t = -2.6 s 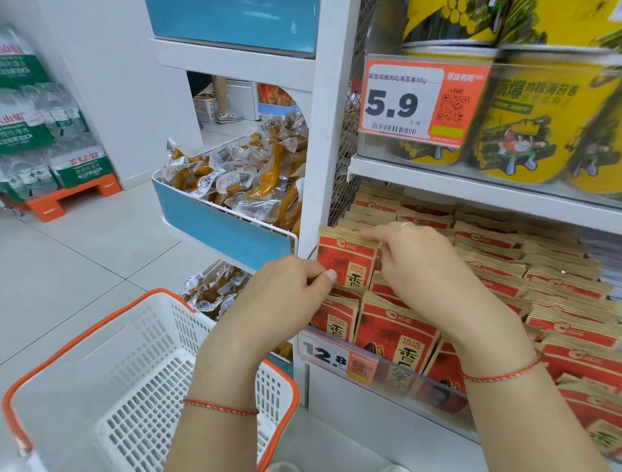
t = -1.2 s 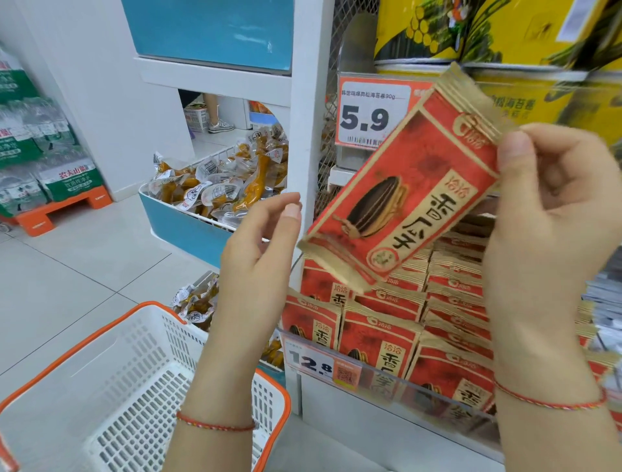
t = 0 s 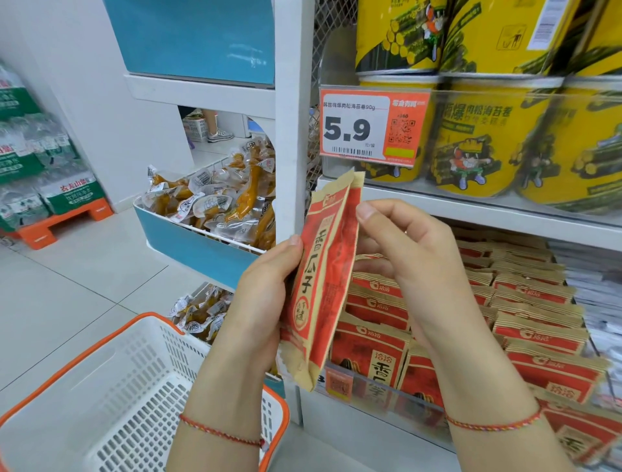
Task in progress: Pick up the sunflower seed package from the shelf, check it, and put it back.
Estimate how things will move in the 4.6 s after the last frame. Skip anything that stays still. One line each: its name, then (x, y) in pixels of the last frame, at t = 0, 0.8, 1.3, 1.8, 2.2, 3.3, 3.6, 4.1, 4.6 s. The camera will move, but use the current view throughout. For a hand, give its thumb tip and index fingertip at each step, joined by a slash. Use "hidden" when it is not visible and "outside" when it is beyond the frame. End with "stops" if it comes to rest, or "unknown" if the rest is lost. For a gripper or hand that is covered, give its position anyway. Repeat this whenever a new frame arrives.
red and tan sunflower seed packet: (321, 277) (260, 235) (254, 241) (313, 232) (341, 243) (278, 227) (279, 227) (265, 219) (251, 226)
left hand: (304, 232)/(340, 246) (226, 222)/(256, 208) (231, 195)/(276, 182) (358, 246)/(295, 175) (388, 266)/(354, 202) (270, 204)/(208, 192) (279, 199)/(215, 191) (288, 200)/(189, 193) (284, 208)/(271, 204)
right hand: (353, 209)/(339, 221) (319, 273)/(306, 281) (332, 258)/(307, 255) (356, 213)/(347, 212) (366, 215)/(355, 220) (331, 265)/(322, 279) (331, 267)/(324, 281) (312, 273)/(311, 246) (310, 268)/(305, 240)

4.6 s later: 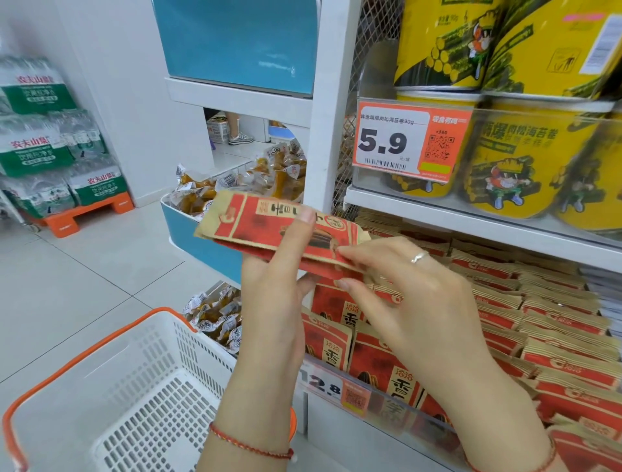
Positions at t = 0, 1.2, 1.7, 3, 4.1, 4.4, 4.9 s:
red and tan sunflower seed packet: (284, 232) (355, 219) (376, 232) (337, 306) hidden hidden (343, 333)
red and tan sunflower seed packet: (325, 348) (325, 348) (325, 348) (325, 348) (314, 286) (356, 259) (383, 251)
left hand: (318, 216)/(303, 211) (338, 232)/(345, 203) (334, 234)/(343, 205) (326, 294)/(327, 313) (293, 221)/(288, 200) (343, 254)/(347, 239) (367, 246)/(372, 232)
right hand: (340, 278)/(336, 249) (375, 246)/(376, 223) (380, 236)/(383, 211) (364, 279)/(339, 276) (337, 282)/(331, 261) (389, 240)/(380, 230) (425, 224)/(408, 213)

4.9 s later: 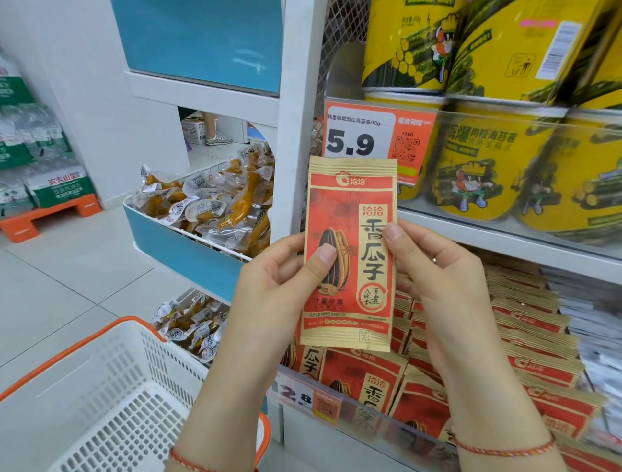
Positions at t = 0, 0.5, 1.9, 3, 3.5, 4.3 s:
red and tan sunflower seed packet: (349, 255) (349, 257) (317, 236) (275, 223) (278, 221) (372, 254)
left hand: (332, 250)/(339, 236) (372, 254)/(347, 207) (348, 261)/(284, 188) (301, 230)/(218, 194) (246, 207)/(301, 194) (386, 301)/(369, 231)
right hand: (390, 227)/(375, 215) (375, 234)/(370, 215) (352, 246)/(344, 267) (315, 285)/(314, 286) (344, 264)/(320, 285) (425, 207)/(415, 215)

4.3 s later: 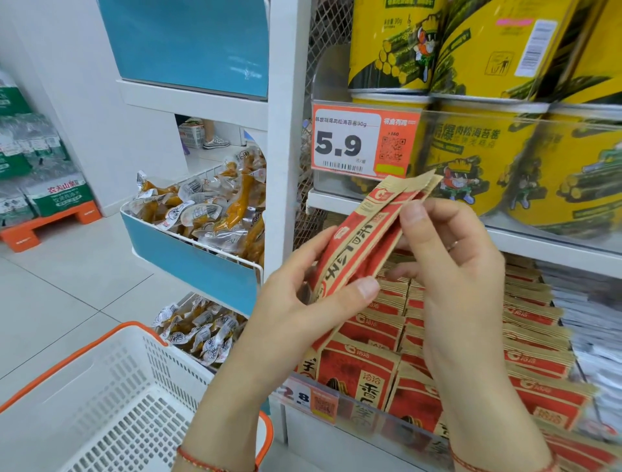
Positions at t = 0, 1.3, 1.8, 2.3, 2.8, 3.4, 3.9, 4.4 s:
red and tan sunflower seed packet: (360, 253) (279, 218) (284, 216) (337, 257) (296, 251) (293, 324) (298, 336) (294, 348)
left hand: (373, 299)/(358, 230) (294, 239)/(281, 209) (282, 213)/(321, 212) (324, 240)/(343, 241) (288, 243)/(288, 213) (266, 293)/(287, 276) (286, 281)/(294, 278) (274, 297)/(283, 297)
right hand: (408, 206)/(400, 213) (305, 280)/(310, 280) (315, 259)/(310, 258) (373, 240)/(363, 235) (324, 257)/(332, 255) (316, 282)/(317, 271) (320, 288)/(313, 295) (315, 299)/(313, 313)

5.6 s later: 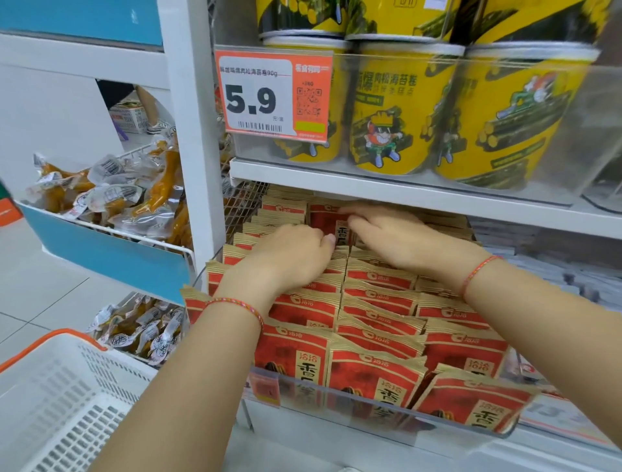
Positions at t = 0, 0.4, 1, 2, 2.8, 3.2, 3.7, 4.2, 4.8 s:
red and tan sunflower seed packet: (330, 220) (320, 224) (324, 223) (318, 219) (269, 269) (259, 245) (156, 233) (168, 230) (182, 209)
left hand: (331, 230)/(319, 256) (328, 229)/(317, 252) (328, 233)/(319, 251) (325, 202)/(329, 172) (250, 200)/(288, 227) (225, 186)/(267, 198) (106, 203)/(155, 212) (120, 220)/(147, 229) (111, 188)/(172, 160)
right hand: (347, 215)/(339, 212) (340, 230)/(350, 249) (342, 205)/(346, 209) (357, 84)/(355, 84) (288, 163)/(275, 200) (283, 170)/(262, 209) (210, 275)/(212, 295) (229, 241)/(230, 277) (267, 216)/(254, 253)

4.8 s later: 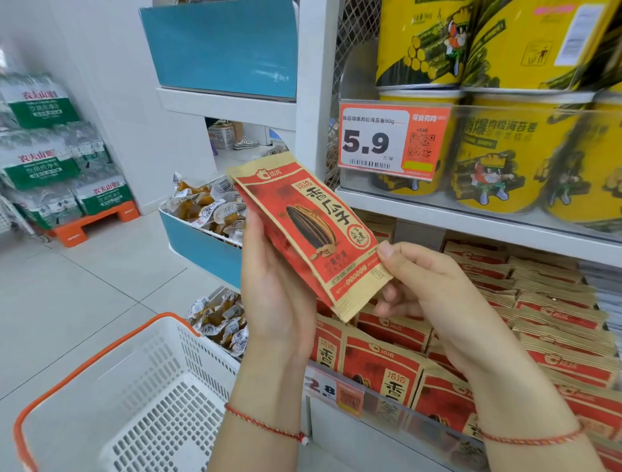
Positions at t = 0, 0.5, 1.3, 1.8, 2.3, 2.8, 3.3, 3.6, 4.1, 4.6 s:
red and tan sunflower seed packet: (311, 234) (348, 252) (341, 260) (377, 280) (421, 304) (360, 259) (336, 245) (328, 219) (363, 228) (449, 256)
left hand: (259, 213)/(310, 195) (361, 229)/(344, 196) (358, 222)/(354, 244) unknown
right hand: (376, 243)/(363, 275) (409, 209)/(384, 228) (378, 241)/(371, 256) (405, 220)/(403, 193) (442, 220)/(455, 203) (420, 244)/(383, 248) (395, 294)/(374, 270) (397, 269)/(389, 250) (408, 257)/(414, 198) (457, 264)/(444, 230)

